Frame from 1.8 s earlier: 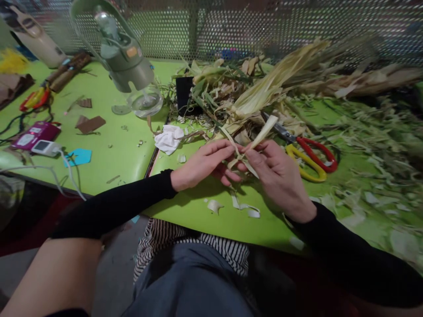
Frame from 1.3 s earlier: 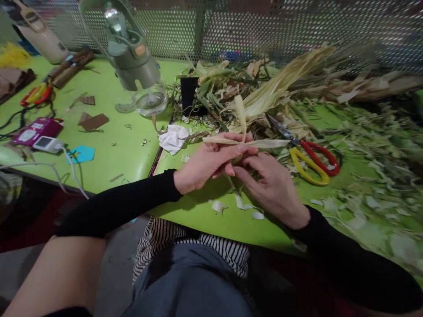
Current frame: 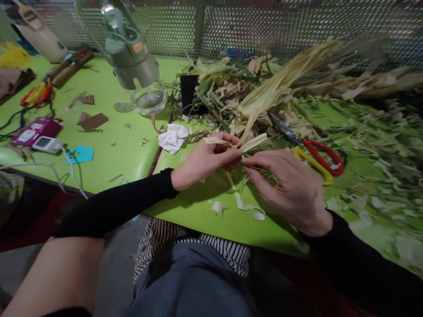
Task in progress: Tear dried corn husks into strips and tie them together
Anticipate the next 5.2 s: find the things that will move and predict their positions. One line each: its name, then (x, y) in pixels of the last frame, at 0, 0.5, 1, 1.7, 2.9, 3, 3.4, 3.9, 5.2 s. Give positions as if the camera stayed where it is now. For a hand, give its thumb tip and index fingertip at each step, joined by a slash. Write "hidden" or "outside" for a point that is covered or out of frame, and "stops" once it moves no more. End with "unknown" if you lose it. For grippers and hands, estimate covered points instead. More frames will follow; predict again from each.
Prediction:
knotted bunch of corn husk strips: (241, 151) (246, 162) (246, 158) (246, 156) (240, 166) (240, 166) (239, 169) (244, 179) (248, 181)
left hand: (245, 151)/(240, 149) (257, 173)/(247, 171) (259, 164)/(244, 165) (254, 158)/(245, 164) (245, 172)/(239, 183) (244, 172)/(241, 182) (245, 173)/(248, 179) (249, 176)/(248, 184) (248, 186)/(259, 182)
right hand: (246, 164)/(241, 164) (247, 162)/(253, 153) (248, 162)/(242, 161) (251, 160)/(243, 159) (245, 167)/(232, 158) (243, 168)/(231, 158) (244, 168)/(235, 168) (251, 176)/(244, 180) (259, 180)/(251, 185)

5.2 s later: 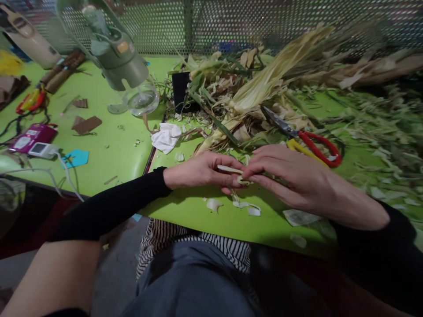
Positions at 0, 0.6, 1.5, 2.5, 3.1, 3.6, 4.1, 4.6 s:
knotted bunch of corn husk strips: (241, 176) (239, 172) (244, 160) (242, 166) (243, 172) (235, 155) (243, 159) (249, 157)
left hand: (241, 182)/(253, 176) (243, 179)/(247, 177) (238, 167)/(239, 155) (256, 173)/(245, 163) (248, 180)/(241, 179) (246, 160)/(234, 158) (237, 163)/(242, 157) (239, 158)/(230, 145)
right hand: (251, 175)/(244, 180) (245, 170)/(245, 177) (242, 149)/(245, 155) (240, 154)/(243, 155) (246, 147)/(251, 154) (242, 156)/(256, 172) (241, 151)/(242, 158) (234, 161)/(240, 160)

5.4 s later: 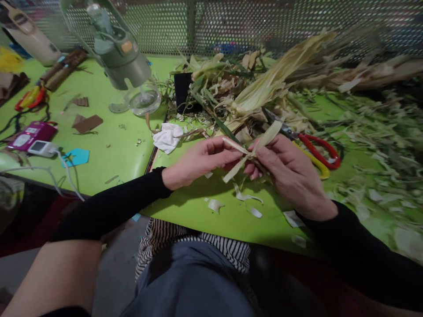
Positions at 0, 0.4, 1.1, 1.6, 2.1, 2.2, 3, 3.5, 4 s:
knotted bunch of corn husk strips: (251, 156) (247, 160) (256, 156) (249, 159) (245, 159) (244, 159) (241, 157) (238, 155) (238, 151)
left hand: (248, 153)/(241, 157) (253, 153)/(231, 166) (244, 142)/(234, 157) (243, 165)/(240, 165) (251, 167)/(243, 153) (256, 167)/(243, 156) (237, 143)/(244, 154) (244, 157)/(238, 155) (230, 149)/(241, 148)
right hand: (256, 146)/(250, 150) (231, 168)/(235, 161) (255, 148)/(249, 153) (252, 146)/(253, 154) (248, 148)/(251, 155) (249, 149)/(250, 156) (260, 139)/(252, 159) (234, 166)/(242, 174) (237, 158)/(243, 169)

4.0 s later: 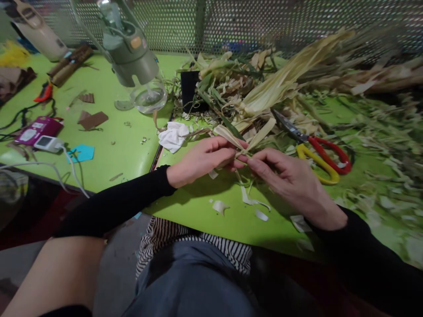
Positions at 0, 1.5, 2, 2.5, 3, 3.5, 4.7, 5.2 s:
knotted bunch of corn husk strips: (245, 152) (244, 167) (247, 165) (247, 168) (245, 164) (247, 153) (245, 154) (241, 154)
left hand: (237, 151)/(249, 149) (253, 174)/(243, 180) (254, 182)/(251, 185) (258, 174)/(248, 180) (252, 161)/(247, 167) (246, 153)/(245, 152) (248, 158)/(246, 152) (245, 153)/(241, 149)
right hand: (245, 160)/(250, 171) (248, 161)/(247, 155) (246, 164)/(245, 167) (250, 155)/(251, 162) (263, 146)/(272, 160) (242, 170)/(233, 168) (249, 154)/(254, 157) (246, 166)/(241, 165)

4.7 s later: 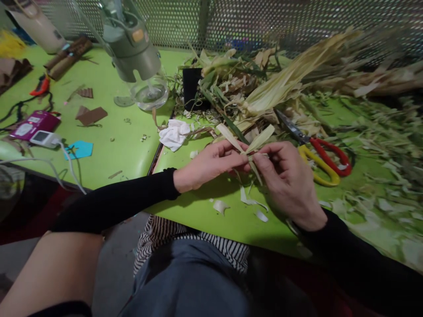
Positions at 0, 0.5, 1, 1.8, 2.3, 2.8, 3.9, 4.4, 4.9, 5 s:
knotted bunch of corn husk strips: (247, 154) (243, 153) (246, 160) (242, 156) (250, 156) (253, 169) (245, 168) (248, 164) stops
left hand: (250, 158)/(248, 151) (247, 152)/(243, 149) (264, 178)/(256, 173) (254, 167)/(249, 168) (253, 158)/(254, 170) (251, 167)/(251, 178) (250, 163)/(255, 173) (256, 165)/(251, 176) (254, 168)/(258, 174) (252, 166)/(258, 172)
right hand: (251, 154)/(256, 157) (248, 166)/(243, 165) (251, 159)/(251, 158) (250, 162)/(240, 156) (253, 159)/(244, 148) (254, 165)/(239, 162) (249, 168)/(242, 166) (251, 164)/(250, 165) (256, 165)/(244, 163) (254, 166)/(242, 163)

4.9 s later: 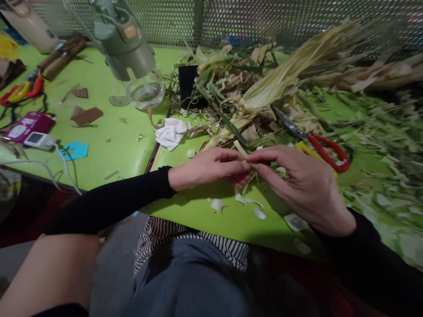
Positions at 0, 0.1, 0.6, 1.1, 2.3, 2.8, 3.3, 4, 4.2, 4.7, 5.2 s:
knotted bunch of corn husk strips: (246, 162) (246, 161) (248, 168) (252, 167) (263, 135) (259, 145) (258, 145) (252, 140) (254, 137) (256, 140) (254, 136)
left hand: (251, 165)/(255, 172) (249, 164)/(255, 170) (245, 172)/(255, 172) (250, 172)/(260, 171) (285, 136)/(267, 149) (278, 142)/(258, 152) (279, 154)/(257, 155) (269, 143)/(253, 152) (268, 138)/(255, 148) (267, 135)/(250, 145) (261, 133)/(253, 132)
right hand: (252, 163)/(241, 161) (251, 164)/(239, 161) (256, 166)/(241, 168) (257, 164)/(256, 162) (274, 139)/(257, 142) (267, 140)/(259, 141) (265, 139)/(264, 145) (259, 140)/(247, 143) (265, 137)/(252, 136) (266, 140)/(255, 128) (255, 138)/(250, 143)

